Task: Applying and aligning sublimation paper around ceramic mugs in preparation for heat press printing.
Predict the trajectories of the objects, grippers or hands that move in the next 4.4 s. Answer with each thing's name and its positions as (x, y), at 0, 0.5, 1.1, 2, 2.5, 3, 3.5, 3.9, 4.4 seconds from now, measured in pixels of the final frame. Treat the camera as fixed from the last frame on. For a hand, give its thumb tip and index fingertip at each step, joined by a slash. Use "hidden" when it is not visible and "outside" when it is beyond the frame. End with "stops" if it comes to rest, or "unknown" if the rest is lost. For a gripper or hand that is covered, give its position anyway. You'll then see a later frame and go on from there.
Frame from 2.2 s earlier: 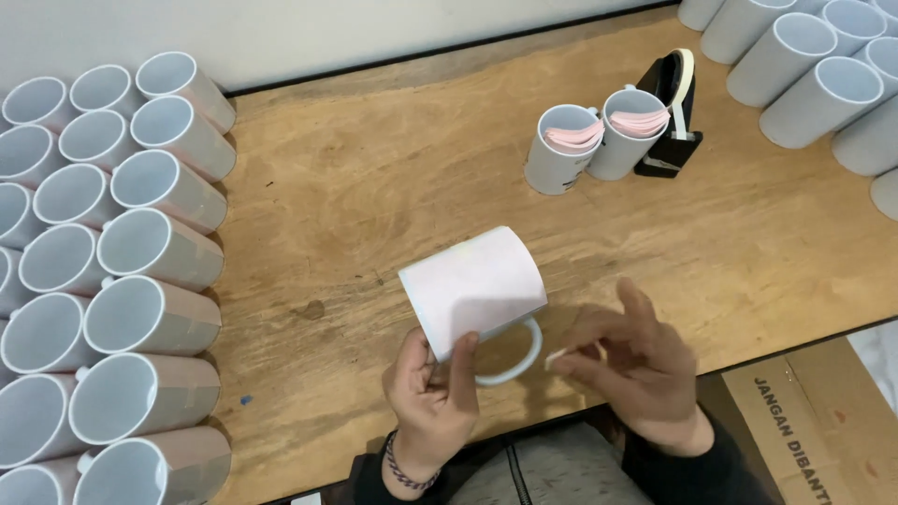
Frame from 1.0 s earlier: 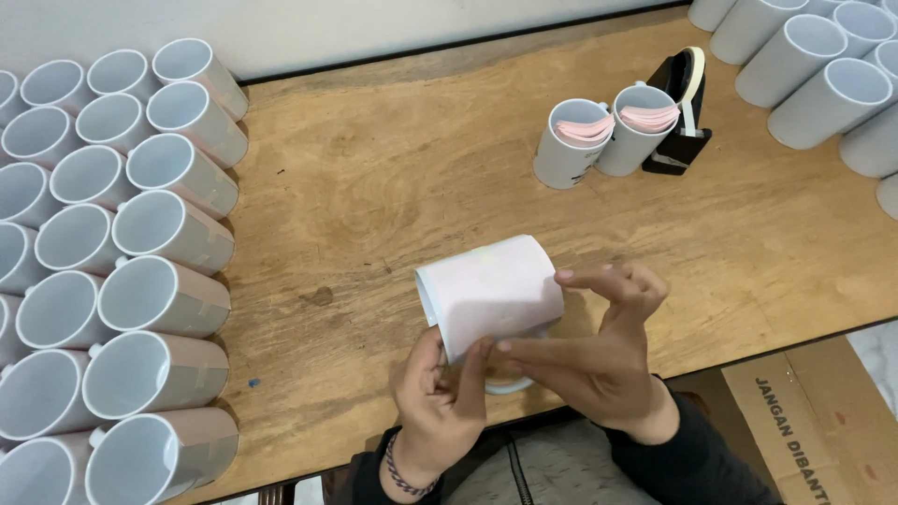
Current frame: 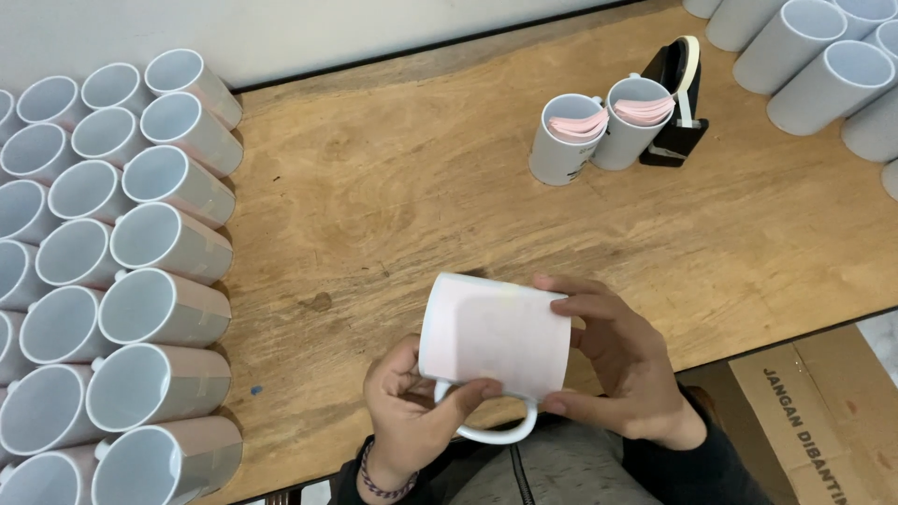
white mug wrapped in pink paper: (495, 338) (491, 347) (490, 341) (506, 349) (494, 305) (368, 312) (264, 158) (224, 74) (224, 58)
left hand: (496, 385)/(454, 375) (490, 397)/(450, 377) (488, 389)/(445, 373) (494, 431)/(449, 298) (487, 415)/(430, 283) (402, 346)/(323, 301) (298, 181)/(226, 171) (252, 89)/(192, 83) (254, 79)/(196, 68)
right hand: (543, 399)/(552, 311) (548, 412)/(572, 323) (537, 407)/(566, 311) (565, 401)/(501, 303) (477, 383)/(532, 269) (390, 354)/(391, 263) (302, 191)/(281, 122) (266, 112)/(243, 47) (257, 98)/(244, 37)

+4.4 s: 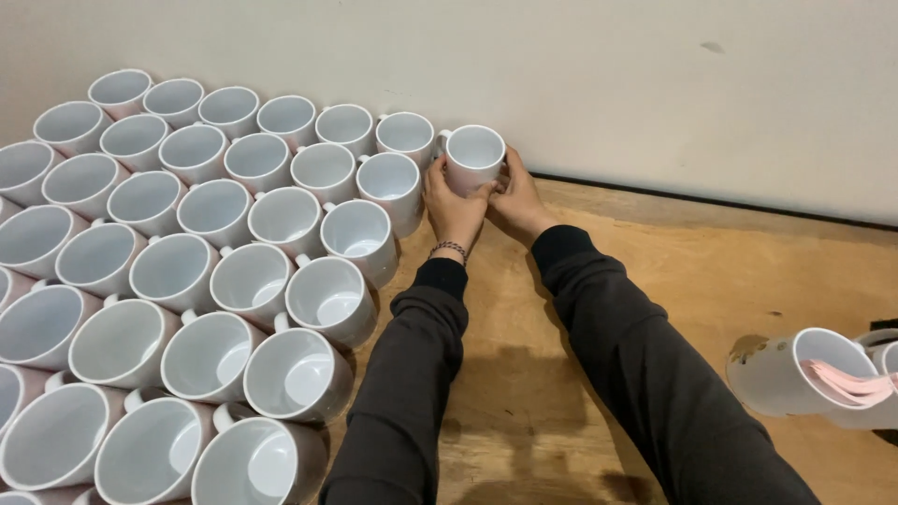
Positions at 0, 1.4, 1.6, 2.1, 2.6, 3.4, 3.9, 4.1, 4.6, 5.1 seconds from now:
white mug wrapped in pink paper: (473, 159) (520, 194) stops
white ceramic mug: outside outside outside outside (846, 289) outside outside outside outside outside
left hand: (492, 189)/(446, 159) (403, 289)/(368, 279) (474, 378)/(458, 359) (694, 321)/(696, 304) (692, 267)/(701, 264) outside outside/(761, 497) outside outside outside
right hand: (476, 199)/(494, 142) (433, 316)/(415, 263) (495, 392)/(469, 342) (706, 324)/(744, 281) (665, 278)/(706, 255) outside outside outside outside outside

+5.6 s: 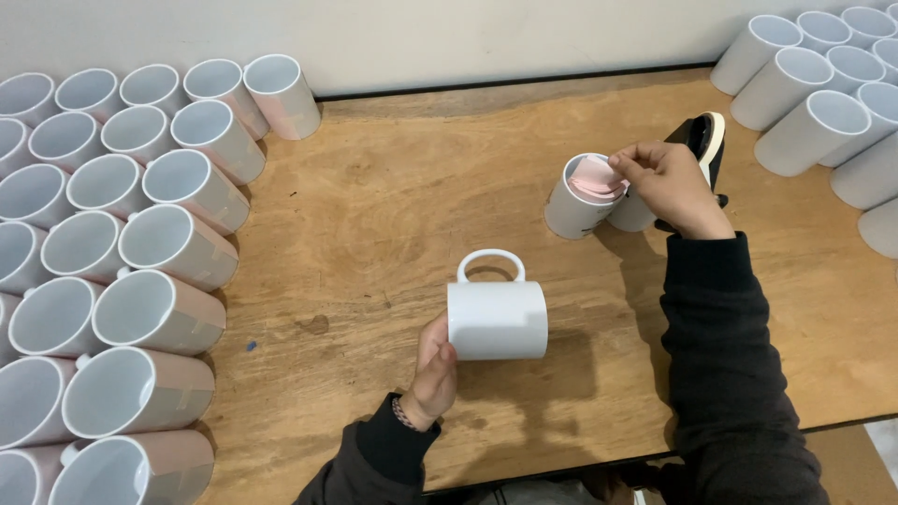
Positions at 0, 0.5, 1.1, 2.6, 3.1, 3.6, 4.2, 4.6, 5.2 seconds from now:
white ceramic mug: (497, 320) hidden outside (497, 298) (510, 282) (510, 278) (534, 277) (551, 274) (600, 288)
pink sublimation paper sheet: (595, 175) (595, 172) (506, 346) (508, 360) (505, 352) (496, 350) (499, 350) (500, 349) (491, 356)
left hand: (446, 343)/(482, 298) (447, 347)/(483, 298) (465, 347)/(486, 339) (478, 356)/(504, 329) (492, 341)/(507, 319) (486, 330)/(498, 317) (485, 334)/(499, 320) (485, 331)/(498, 314) (473, 334)/(482, 322)
right hand: (615, 157)/(608, 176) (630, 163)/(617, 159) (498, 318)/(495, 322) (534, 388)/(550, 344) (524, 373)/(538, 322) (530, 383)/(532, 313) (535, 386)/(539, 317) (540, 385)/(539, 312) (756, 196)/(749, 191)

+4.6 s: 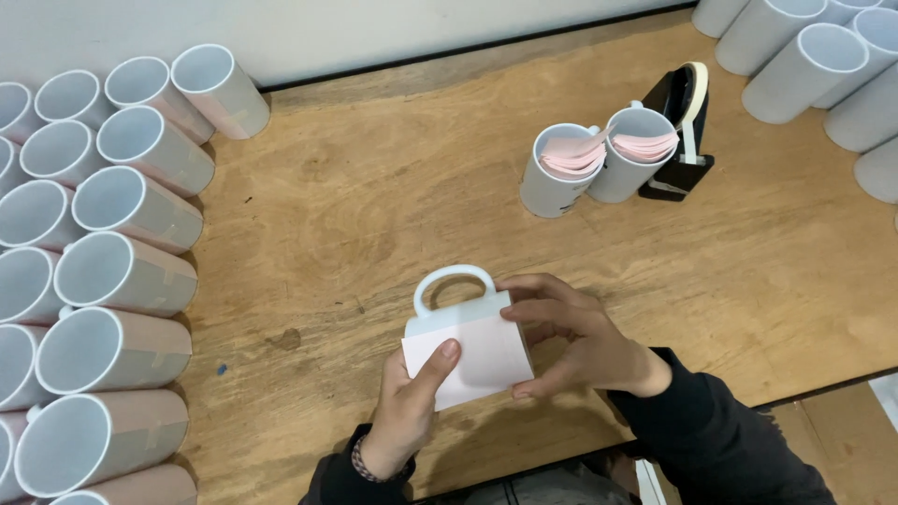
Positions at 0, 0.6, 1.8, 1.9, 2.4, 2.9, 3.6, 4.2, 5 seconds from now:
white ceramic mug: (463, 345) (469, 344) (468, 353) (468, 353) (468, 355) (471, 371) (475, 384) (477, 384) (486, 366)
pink sublimation paper sheet: (469, 362) (465, 364) (468, 373) (468, 373) (475, 380) (477, 401) (483, 412) (479, 414) (487, 375)
left hand: (451, 344)/(468, 319) (441, 344)/(454, 326) (445, 351)/(464, 325) (443, 353)/(466, 327) (453, 363)/(476, 341) (476, 391)/(497, 353) (485, 413)/(502, 392) (486, 418)/(502, 376) (478, 387)/(488, 354)
right hand: (514, 397)/(505, 321) (742, 158)/(735, 152) (690, 165)/(689, 167) (686, 170)/(687, 175) (692, 183)/(688, 190) (513, 375)/(512, 382) (501, 387)/(519, 373) (504, 399)/(495, 377) (514, 419)/(523, 330)

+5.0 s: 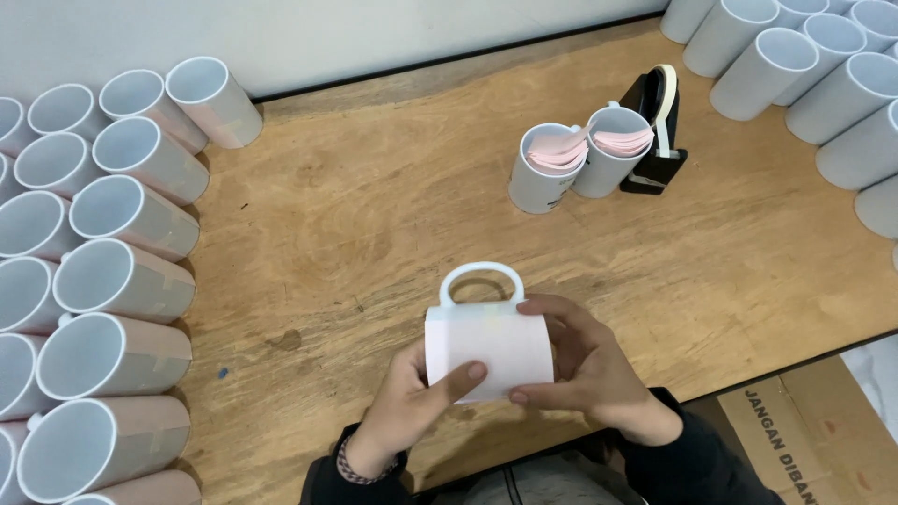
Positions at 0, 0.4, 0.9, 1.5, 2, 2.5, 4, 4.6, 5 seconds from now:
white ceramic mug: (487, 348) (489, 336) (494, 346) (497, 345) (477, 326) (466, 325) (466, 323) (457, 316) (461, 324)
pink sublimation paper sheet: (488, 356) (490, 343) (494, 353) (496, 351) (476, 328) (466, 326) (471, 330) (465, 325) (464, 325)
left hand: (481, 367)/(487, 339) (462, 373)/(463, 332) (466, 391)/(468, 354) (478, 397)/(472, 366) (467, 365)/(458, 320) (460, 367)/(450, 326) (476, 374)/(455, 339) (473, 373)/(452, 345) (463, 364)/(452, 321)
right hand: (515, 395)/(520, 311) (551, 402)/(548, 300) (548, 405)/(549, 313) (551, 401)/(551, 312) (653, 229)/(650, 204) (670, 142)/(668, 144) (508, 374)/(506, 378) (497, 356)/(495, 361) (490, 372)/(556, 346)

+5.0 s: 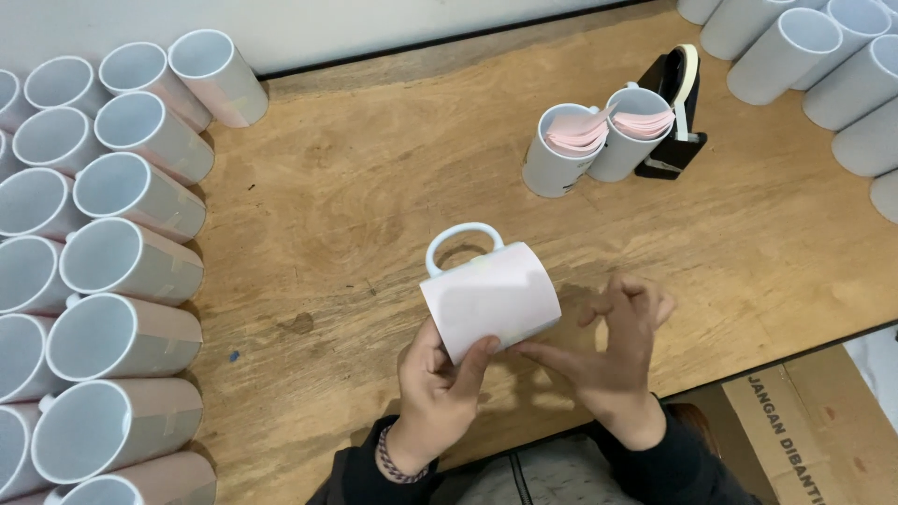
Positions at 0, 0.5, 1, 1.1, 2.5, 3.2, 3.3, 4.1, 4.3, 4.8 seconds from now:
white ceramic mug: (490, 302) (517, 331) (532, 362) (535, 363) (471, 321) (483, 325) (485, 330) (478, 326) (481, 335) (489, 326)
pink sublimation paper sheet: (492, 303) (517, 324) (532, 364) (535, 367) hidden hidden hidden hidden hidden hidden
pink sublimation paper sheet: hidden hidden hidden hidden (637, 126) (692, 86) (682, 154) (487, 329) (486, 332) (486, 323)
left hand: (493, 342)/(480, 299) (501, 351)/(500, 320) (504, 406)/(501, 384) (508, 413)/(505, 387) (390, 343)/(441, 294) (417, 337)/(453, 294) (441, 345)/(470, 295) (465, 344)/(469, 297) (456, 347)/(465, 298) (458, 343)/(465, 298)
right hand: (515, 352)/(583, 325) (531, 383)/(554, 301) (599, 421)/(599, 326) (599, 429)/(604, 333) (647, 108)/(642, 104) (740, 23)/(723, 28) (693, 79)/(669, 95) (525, 385)/(506, 324) (524, 378)/(503, 314) (522, 349)/(513, 282)

